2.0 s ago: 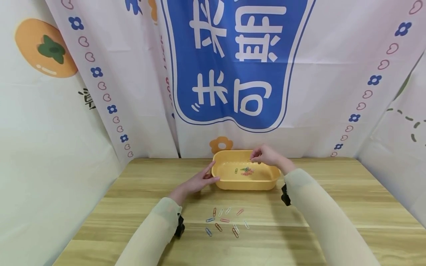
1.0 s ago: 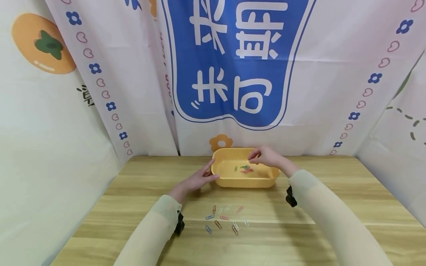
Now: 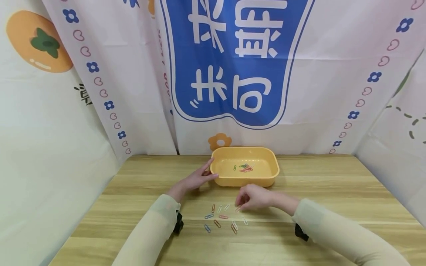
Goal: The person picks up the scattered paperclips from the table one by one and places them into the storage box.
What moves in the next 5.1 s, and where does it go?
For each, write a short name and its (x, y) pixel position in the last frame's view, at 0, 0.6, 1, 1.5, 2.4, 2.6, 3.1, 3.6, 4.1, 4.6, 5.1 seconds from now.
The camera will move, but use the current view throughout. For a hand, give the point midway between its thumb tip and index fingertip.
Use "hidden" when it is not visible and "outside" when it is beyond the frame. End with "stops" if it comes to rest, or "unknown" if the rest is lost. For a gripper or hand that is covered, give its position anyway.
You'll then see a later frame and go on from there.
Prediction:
pink paperclip: (239, 209) (239, 210) (239, 211) (241, 205) (255, 184) (254, 176) (248, 163) (248, 161) (251, 164) (250, 166) hidden
right hand: (233, 208) (235, 209) (234, 210) (238, 204) (251, 183) (250, 175) (243, 162) (243, 159) (247, 162) (246, 161) (244, 164)

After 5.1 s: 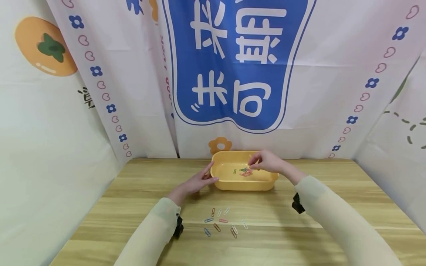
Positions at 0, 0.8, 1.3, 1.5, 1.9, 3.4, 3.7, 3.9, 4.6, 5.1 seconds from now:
white paperclip: (245, 226) (245, 226) (245, 226) (245, 226) (245, 225) (242, 226) (241, 226) (241, 227) (245, 213) (251, 205)
right hand: (244, 167) (247, 202) (243, 221) (242, 223) (239, 226) (239, 225) (239, 225) (238, 226) (242, 213) (248, 204)

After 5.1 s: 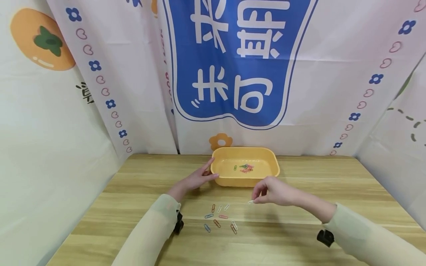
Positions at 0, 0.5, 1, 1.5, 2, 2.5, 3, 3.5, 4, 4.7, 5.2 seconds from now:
white paperclip: (251, 202) (252, 195) (251, 177) (248, 161) (247, 154) (245, 154) (247, 160) hidden hidden hidden hidden
right hand: (248, 202) (249, 194) (248, 177) (245, 161) (243, 155) (241, 154) (243, 158) (240, 158) (234, 177) (221, 206) (221, 207)

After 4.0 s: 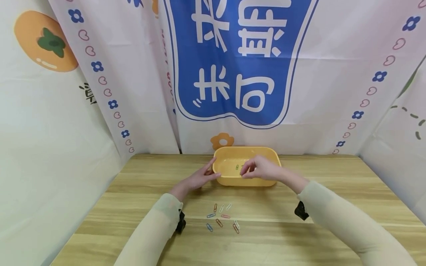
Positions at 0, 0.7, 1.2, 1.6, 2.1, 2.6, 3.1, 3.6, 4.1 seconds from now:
white paperclip: (229, 207) (229, 207) (228, 208) (228, 208) (228, 208) (227, 209) (233, 205) (245, 196) (252, 186)
right hand: (236, 177) (223, 205) (223, 206) (224, 207) (224, 207) (223, 207) (229, 204) (241, 195) (248, 187)

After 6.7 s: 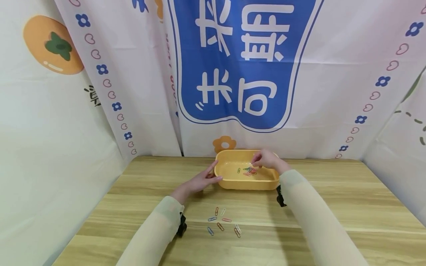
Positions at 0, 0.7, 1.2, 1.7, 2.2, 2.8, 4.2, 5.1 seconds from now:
white paperclip: (223, 213) (223, 213) (223, 213) (223, 213) (223, 213) (222, 213) (260, 204) (254, 170)
right hand: (247, 165) (243, 168) (233, 190) (219, 206) (216, 210) (217, 210) (254, 202) (251, 168)

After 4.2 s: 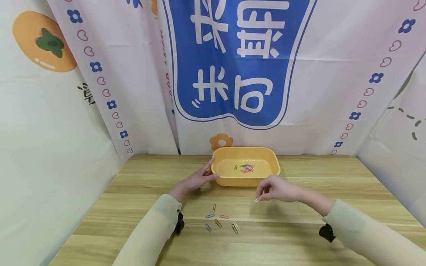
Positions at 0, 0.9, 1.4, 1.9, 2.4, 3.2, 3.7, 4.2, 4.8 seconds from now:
white paperclip: (256, 200) (251, 167) (249, 161) (244, 165) (243, 167) hidden hidden hidden hidden
right hand: (251, 199) (247, 166) (244, 160) (239, 165) (238, 165) (237, 171) (236, 201) (228, 221) (229, 225)

